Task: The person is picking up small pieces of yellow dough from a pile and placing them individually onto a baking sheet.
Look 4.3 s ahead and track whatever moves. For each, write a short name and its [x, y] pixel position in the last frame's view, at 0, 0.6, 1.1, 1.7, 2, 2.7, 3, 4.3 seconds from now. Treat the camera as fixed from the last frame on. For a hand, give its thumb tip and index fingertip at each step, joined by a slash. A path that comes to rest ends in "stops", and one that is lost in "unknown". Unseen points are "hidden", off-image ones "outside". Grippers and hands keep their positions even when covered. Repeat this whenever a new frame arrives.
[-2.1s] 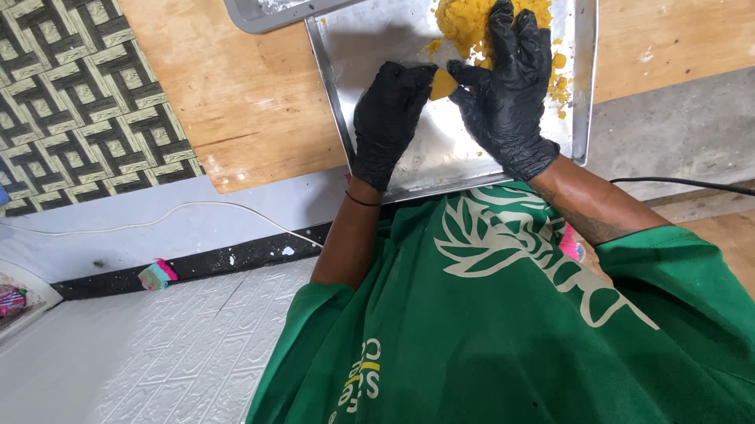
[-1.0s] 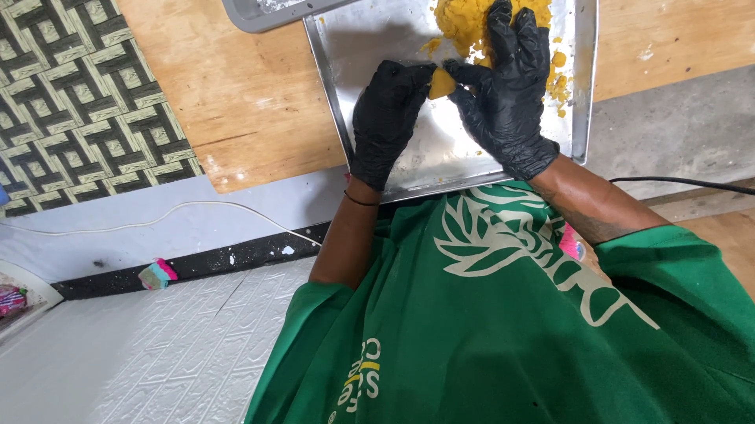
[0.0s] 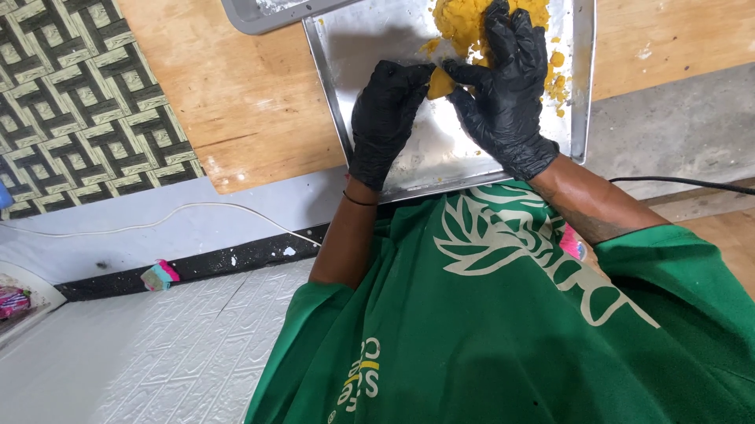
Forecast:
small metal cookie cutter: [436, 82] [435, 138] stops
left hand: [423, 86]/[425, 69] [392, 123]/[409, 111] [398, 116]/[396, 87] [403, 117]/[403, 92] [404, 117]/[404, 91] [435, 100]/[421, 69] [426, 87]/[417, 62] outside
right hand: [443, 78]/[450, 56] [448, 131]/[452, 116] [431, 97]/[450, 55] [428, 76]/[438, 53] [425, 78]/[434, 53] [425, 82]/[433, 54] [415, 95]/[427, 56] [464, 55]/[485, 6]

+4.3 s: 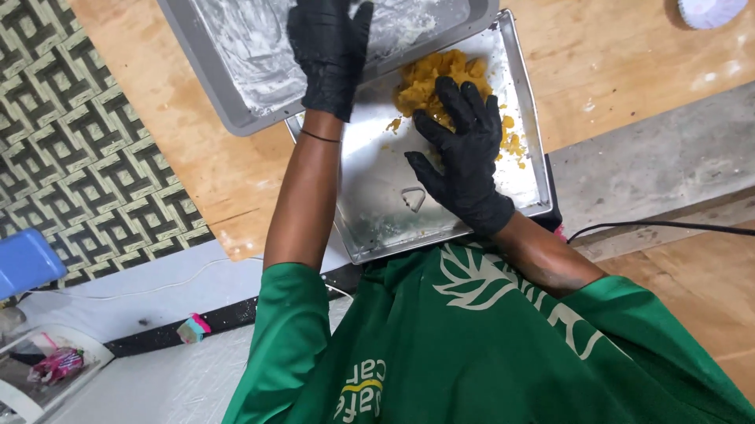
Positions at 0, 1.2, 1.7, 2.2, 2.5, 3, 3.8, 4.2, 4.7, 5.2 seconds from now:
right hand: [407, 150]/[415, 114] [389, 121]/[386, 64] [389, 123]/[385, 64] [389, 123]/[385, 64] [390, 123]/[384, 63] [401, 144]/[398, 94] [421, 127]/[412, 95] [409, 126]/[399, 101] [398, 122]/[405, 94] [400, 115]/[404, 100]

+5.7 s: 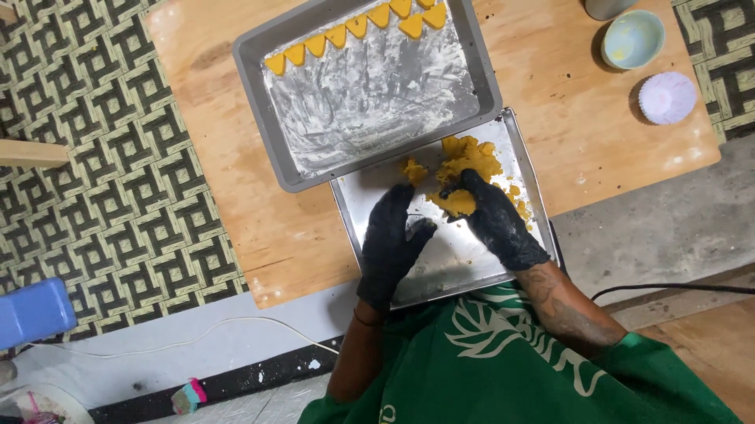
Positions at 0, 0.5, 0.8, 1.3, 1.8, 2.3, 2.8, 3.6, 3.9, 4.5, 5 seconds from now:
hand-kneaded yellow dough lump: [457, 203] [441, 227] [434, 225] [425, 223] [444, 212] [431, 218] [388, 226] [425, 228] [449, 236] [454, 178] [465, 198]
left hand: [434, 224]/[411, 187] [426, 207]/[412, 177] [420, 201]/[384, 181] [410, 198]/[397, 173] [401, 214]/[395, 195] [435, 224]/[411, 193] [402, 205]/[391, 202] [440, 207]/[399, 188] [409, 225]/[389, 198] [449, 230]/[419, 192] [423, 229]/[422, 214]
right hand: [463, 177]/[456, 179] [437, 219]/[442, 195] [437, 241]/[443, 225] [429, 244]/[432, 227] [447, 181]/[434, 189] [439, 174]/[437, 198] [448, 181]/[412, 181] [433, 180]/[407, 187] [451, 176]/[443, 218] [471, 157]/[461, 147] [471, 154]/[447, 167]

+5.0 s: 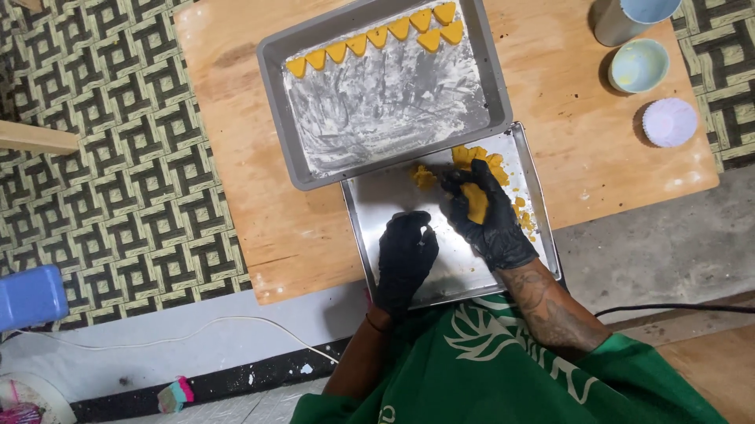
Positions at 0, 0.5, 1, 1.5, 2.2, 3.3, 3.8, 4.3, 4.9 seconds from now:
small metal cookie cutter: [423, 230] [417, 220] [411, 223] [406, 218] [414, 221] [409, 222] [415, 217] [421, 219] [413, 215]
hand-kneaded yellow dough lump: [474, 203] [472, 217] [454, 225] [437, 232] [444, 229] [442, 231] [446, 227] [447, 223] [446, 241]
left hand: [430, 232]/[431, 217] [403, 214]/[414, 217] [406, 212]/[405, 197] [412, 213]/[404, 191] [411, 221]/[413, 209] [419, 212]/[420, 208] [405, 204]/[407, 191] [420, 214]/[425, 197] [414, 214]/[410, 202]
right hand: [482, 160]/[458, 172] [466, 169]/[465, 186] [416, 228]/[415, 217] [404, 229]/[409, 219] [410, 232]/[421, 222] [414, 231]/[421, 217] [418, 226]/[426, 214] [417, 223]/[426, 208] [435, 210]/[434, 216]

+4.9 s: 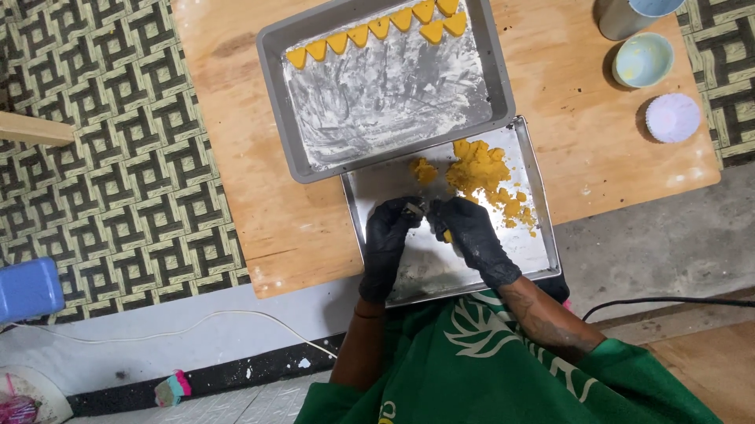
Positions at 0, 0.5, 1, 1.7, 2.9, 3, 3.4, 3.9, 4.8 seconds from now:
hand-kneaded yellow dough lump: [447, 236] [449, 214] [463, 210] [450, 197] [480, 190] [490, 194] [480, 199] [463, 190] [461, 190]
left hand: [415, 207]/[411, 196] [417, 215]/[398, 187] [424, 219]/[420, 192] [421, 223]/[414, 193] [409, 209]/[412, 183] [412, 214]/[405, 181] [441, 215]/[426, 187] [436, 216]/[423, 186] [438, 213]/[419, 189]
right hand: [437, 204]/[435, 211] [452, 181]/[442, 189] [472, 173]/[447, 179] [457, 177]/[437, 178] [496, 148]/[449, 156] [502, 151]/[452, 162] [479, 168]/[455, 161] [453, 172]/[455, 156] [441, 186]/[445, 177]

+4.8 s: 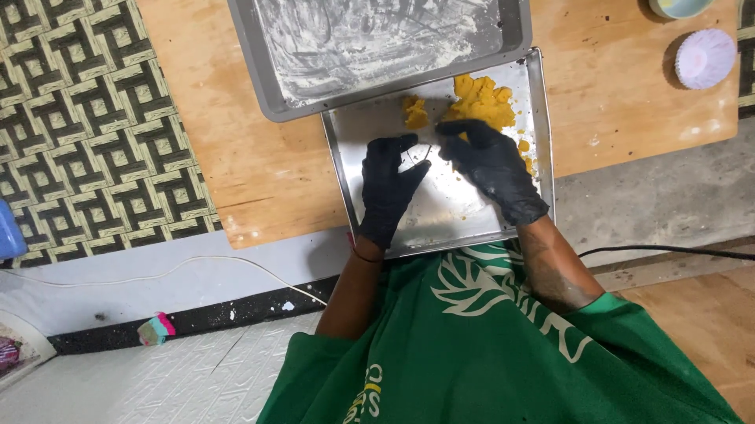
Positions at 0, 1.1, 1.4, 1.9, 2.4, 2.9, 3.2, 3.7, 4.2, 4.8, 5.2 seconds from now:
small metal cookie cutter: [418, 154] [413, 163] [413, 163] [413, 163] [413, 163] [413, 163] [419, 164] [419, 169] [426, 169] [427, 154] hidden
hand-kneaded yellow dough lump: [462, 138] [470, 125] [462, 129] [441, 154] [455, 147] [449, 157] [446, 163] [442, 171] [444, 169] [437, 152] [440, 153]
small yellow dough scrap: hidden hidden hidden [425, 162] [383, 121] stops
left hand: [432, 163]/[412, 134] [435, 184]/[407, 131] [430, 188]/[397, 133] [436, 166]/[430, 134] [400, 149]/[366, 114] [432, 179]/[413, 137] [431, 177]/[422, 141] [448, 185]/[426, 147] [437, 175]/[424, 156] [431, 165]/[422, 149] [432, 166]/[425, 152]
right hand: [440, 132]/[444, 121] [447, 123]/[461, 104] [447, 133]/[454, 111] [432, 146]/[434, 130] [455, 118]/[446, 117] [446, 126]/[446, 117] [437, 137]/[435, 131] [432, 156]/[436, 148] [435, 147]/[437, 144] [436, 146]/[437, 136] [419, 160]/[427, 142]

